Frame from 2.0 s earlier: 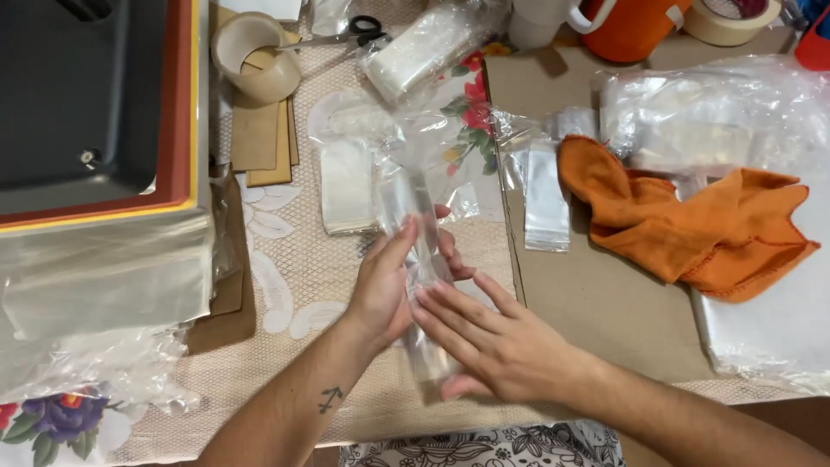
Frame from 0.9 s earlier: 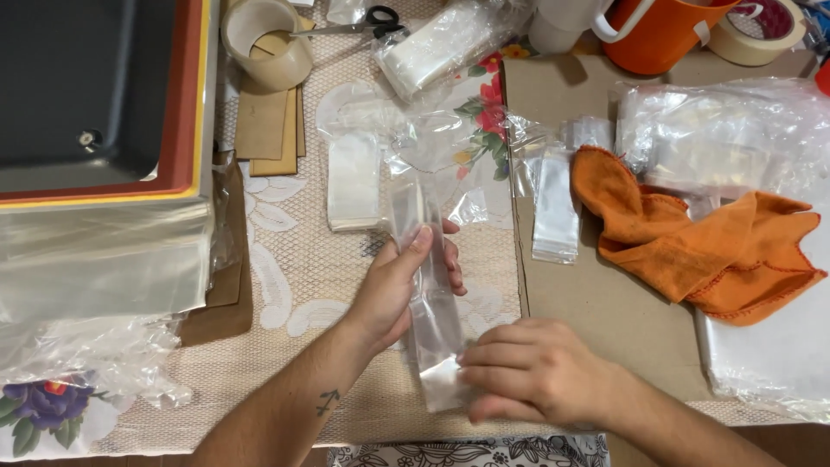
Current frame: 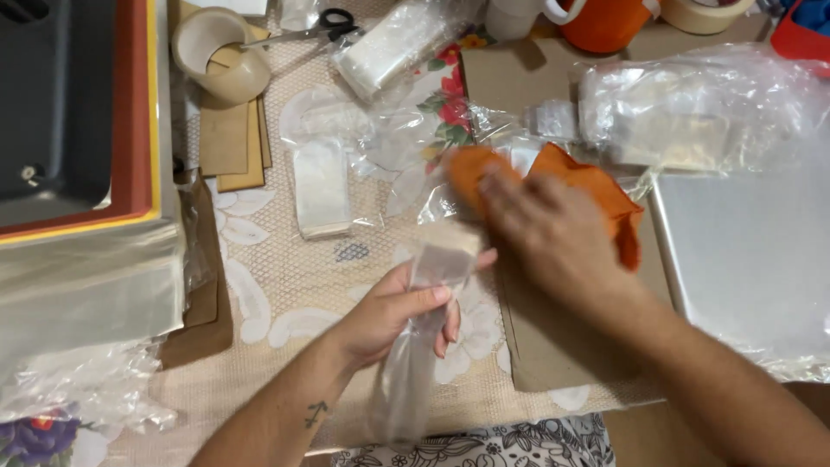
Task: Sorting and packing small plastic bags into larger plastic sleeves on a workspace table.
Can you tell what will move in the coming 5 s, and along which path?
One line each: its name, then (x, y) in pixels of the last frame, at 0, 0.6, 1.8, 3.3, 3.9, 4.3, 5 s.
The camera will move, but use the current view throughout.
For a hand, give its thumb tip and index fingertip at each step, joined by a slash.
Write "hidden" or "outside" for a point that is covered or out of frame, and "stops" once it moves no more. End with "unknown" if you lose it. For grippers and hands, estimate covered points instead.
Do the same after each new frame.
bundle of long clear plastic bags: (423, 324) (417, 300) (401, 280) (410, 293) (402, 286) (385, 279) (406, 295)
orange cloth: (558, 195) (647, 171) stops
left hand: (454, 296)/(486, 261) (443, 267)/(456, 273) (386, 229)/(412, 223) (412, 243)/(424, 233) (384, 223)/(423, 234) (367, 215)/(394, 216) (403, 236)/(428, 233)
right hand: (508, 207)/(485, 183) (455, 275)/(466, 217) (429, 380)/(412, 308) (416, 291)/(429, 278) (437, 270)/(439, 245) (416, 378)/(412, 341) (424, 278)/(426, 279)

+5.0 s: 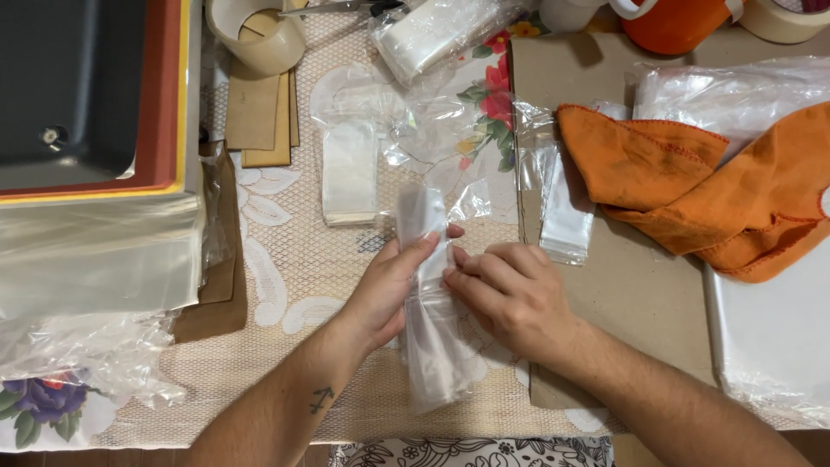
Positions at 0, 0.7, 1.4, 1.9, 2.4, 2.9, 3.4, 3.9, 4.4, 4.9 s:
bundle of long clear plastic bags: (431, 296) (427, 286) (411, 276) (427, 300) (430, 309) (448, 288) (453, 277) (451, 288) (453, 249) (450, 266)
orange cloth: (700, 189) (700, 189) (700, 189) (745, 157) (650, 212) (650, 180) stops
left hand: (434, 234)/(459, 232) (463, 258)/(455, 246) (403, 209)/(425, 204) (402, 215)/(463, 219) (437, 240)/(463, 286) (430, 202)/(475, 177) (456, 215)/(484, 199) (412, 281)/(433, 278) (419, 238)/(430, 219) (433, 189)/(448, 178)
right hand: (452, 281)/(454, 281) (465, 243)/(478, 232) (568, 199)/(578, 147) (740, 135)/(776, 121) (672, 138)/(647, 119) (426, 297)/(428, 304) (436, 275)/(447, 295) (519, 250)/(513, 235) (486, 273)/(475, 261) (439, 251)/(430, 253)

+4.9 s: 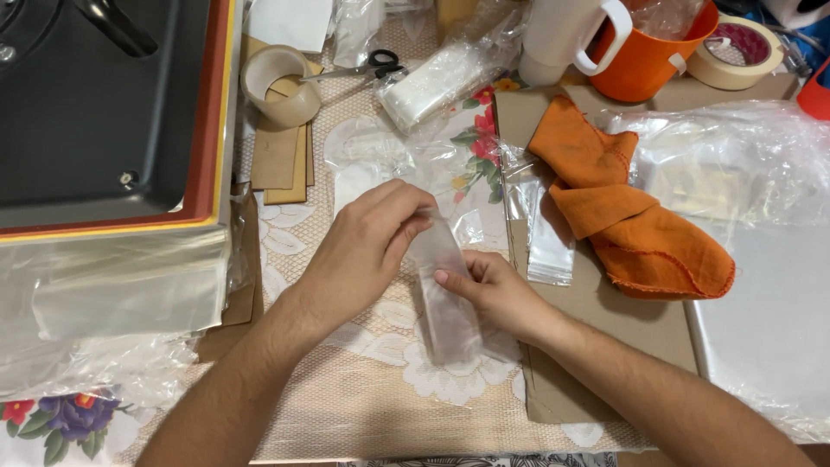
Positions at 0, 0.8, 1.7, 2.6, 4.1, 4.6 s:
bundle of long clear plastic bags: (445, 288) (387, 348) (389, 344) (391, 325) (379, 287) (381, 292)
left hand: (426, 219)/(439, 210) (361, 276)/(367, 272) (369, 283)/(380, 281) (349, 267)/(360, 260) (334, 214)/(369, 227) (342, 217)/(373, 231)
right hand: (435, 276)/(428, 279) (502, 265)/(478, 250) (539, 133)/(506, 148) (373, 288)/(364, 251) (546, 239)/(561, 195) (549, 250)/(551, 212)

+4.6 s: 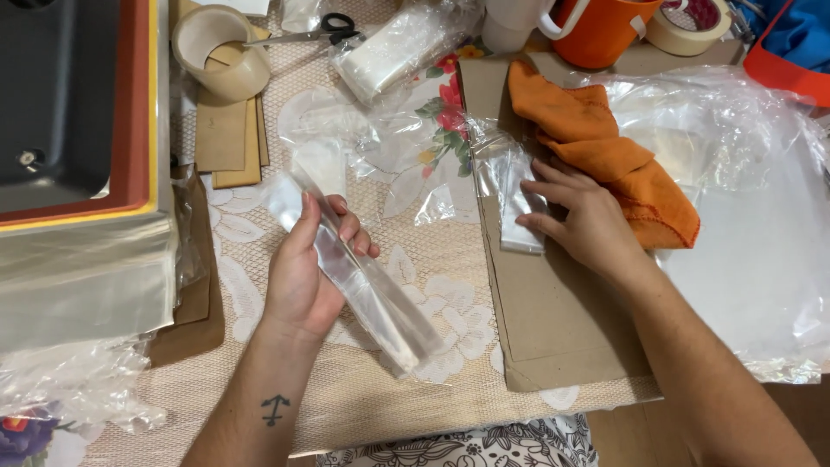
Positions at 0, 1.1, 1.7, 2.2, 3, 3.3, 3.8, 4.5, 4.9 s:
bundle of long clear plastic bags: (353, 272) (356, 272) (357, 276) (348, 274) (354, 272) (343, 269) (352, 270) (313, 248) (355, 278)
single small clear plastic bag: hidden hidden (555, 208) (388, 224) (398, 222) (382, 274) (381, 277) (491, 296) (334, 232)
left hand: (304, 195)/(340, 208) (308, 192)/(342, 206) (324, 193)/(347, 211) (378, 227)/(372, 228) (352, 205)/(378, 215) (279, 189)/(362, 195) (331, 191)/(359, 188) (258, 194)/(303, 185) (320, 207)/(351, 190)
right hand: (521, 218)/(521, 180) (530, 217)/(538, 215) (566, 211)/(581, 172) (371, 206)/(353, 146) (392, 188)/(387, 169) (348, 246)/(330, 186) (335, 238)/(325, 190) (465, 254)/(460, 248) (315, 187)/(314, 159)

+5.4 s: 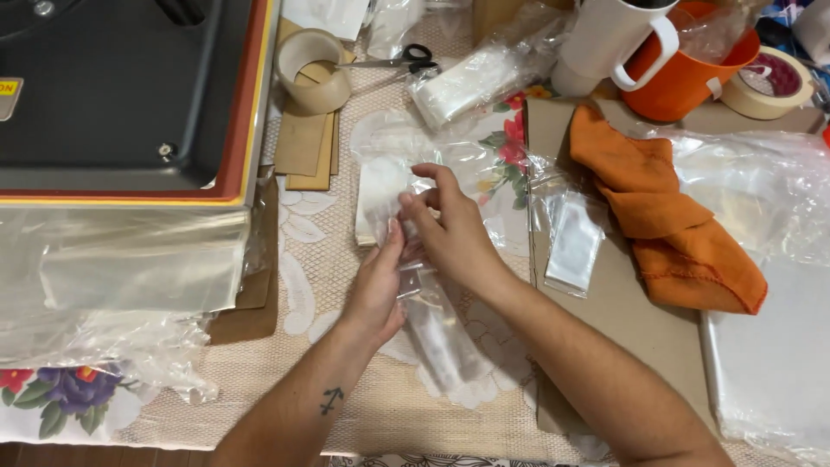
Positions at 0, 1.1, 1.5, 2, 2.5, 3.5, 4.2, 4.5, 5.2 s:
bundle of long clear plastic bags: (421, 296) (408, 282) (408, 286) (410, 289) (411, 293) (423, 301) (420, 291) stops
stack of small clear plastic bags: (573, 244) (573, 244) (573, 244) (573, 244) (578, 230) (579, 241) (431, 237) (430, 239) (410, 235)
left hand: (394, 214)/(430, 219) (401, 223)/(415, 213) (407, 231)/(419, 218) (408, 232)/(426, 224) (408, 234)/(428, 228) (417, 233)/(439, 237) (434, 232)/(432, 213) (436, 236)/(441, 222) (428, 238)/(436, 232)
right hand: (404, 196)/(410, 172) (557, 300)/(575, 252) (566, 285)/(578, 254) (557, 257)/(607, 210) (563, 265)/(615, 238) (591, 219)/(567, 226) (434, 219)/(438, 217) (429, 217)/(434, 212) (412, 221)/(417, 216)

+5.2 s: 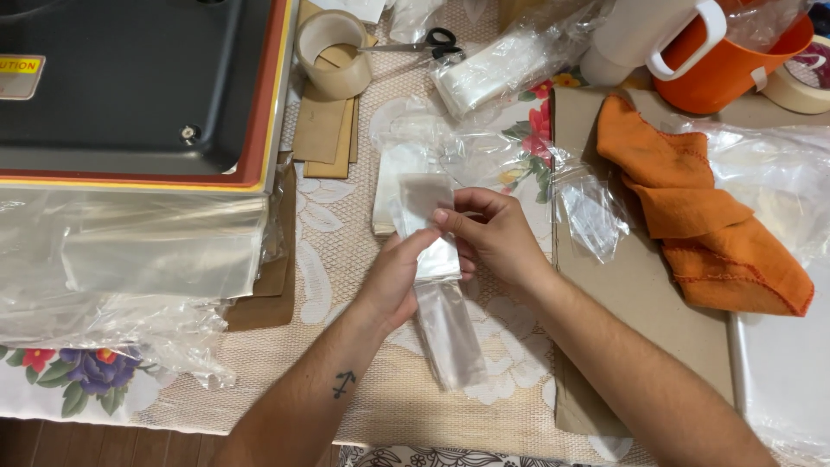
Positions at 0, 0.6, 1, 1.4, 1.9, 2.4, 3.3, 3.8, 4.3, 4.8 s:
bundle of long clear plastic bags: (437, 291) (432, 282) (428, 277) (431, 277) (446, 288) (442, 286) (450, 299) (445, 290) (452, 294) (457, 312)
stack of small clear plastic bags: (429, 230) (417, 228) (415, 224) (419, 230) (443, 248) (434, 234) (448, 253) (438, 242) (448, 251) (460, 266)
left hand: (446, 233)/(453, 227) (417, 205)/(445, 219) (441, 227)/(444, 224) (413, 207)/(447, 224) (484, 275)/(476, 243) (456, 236)/(461, 235) (483, 261)/(487, 260) (446, 225)/(467, 235) (493, 280)/(478, 246) (485, 269)/(489, 268)
right hand: (432, 216)/(436, 210) (456, 273)/(455, 258) (483, 262)/(487, 256) (458, 271)/(468, 270) (464, 241)/(475, 226) (519, 214)/(496, 234) (509, 222)/(517, 227) (525, 385)/(500, 371) (470, 242)/(476, 249) (510, 221)/(520, 250)

